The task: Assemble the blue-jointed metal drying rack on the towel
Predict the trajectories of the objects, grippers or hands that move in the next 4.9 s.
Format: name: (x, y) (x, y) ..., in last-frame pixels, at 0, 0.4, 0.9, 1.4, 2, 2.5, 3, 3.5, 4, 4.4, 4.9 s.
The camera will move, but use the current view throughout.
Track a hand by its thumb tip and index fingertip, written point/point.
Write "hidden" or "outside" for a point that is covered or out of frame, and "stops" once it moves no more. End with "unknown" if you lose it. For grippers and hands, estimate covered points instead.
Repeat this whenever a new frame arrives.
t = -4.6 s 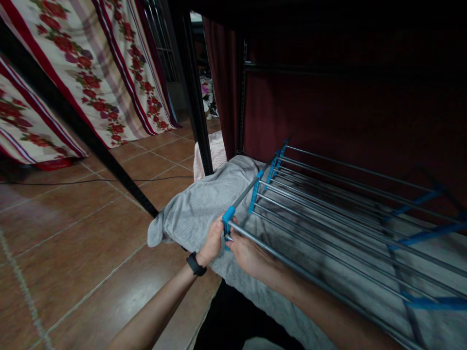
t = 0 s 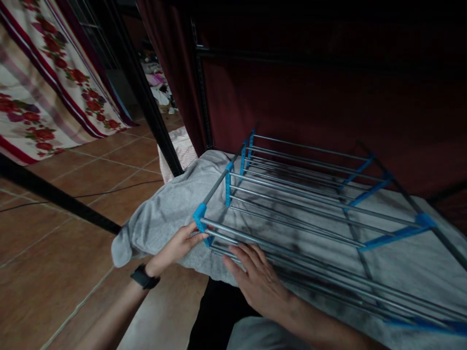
metal rack with blue joints: (299, 214) (297, 213) (304, 205) (305, 208) (301, 214) (299, 213) (298, 211) (293, 205) (299, 213) stops
right hand: (241, 271)/(224, 257) (272, 264)/(252, 245) (269, 259)/(265, 251) (272, 269)/(264, 253) (251, 258)/(244, 255) stops

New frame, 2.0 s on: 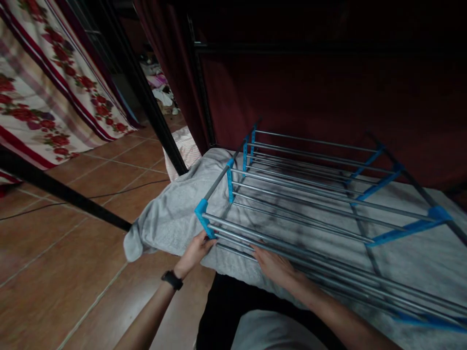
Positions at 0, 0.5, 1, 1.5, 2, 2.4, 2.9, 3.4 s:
metal rack with blue joints: (303, 209) (301, 208) (300, 206) (295, 200) (301, 208) stops

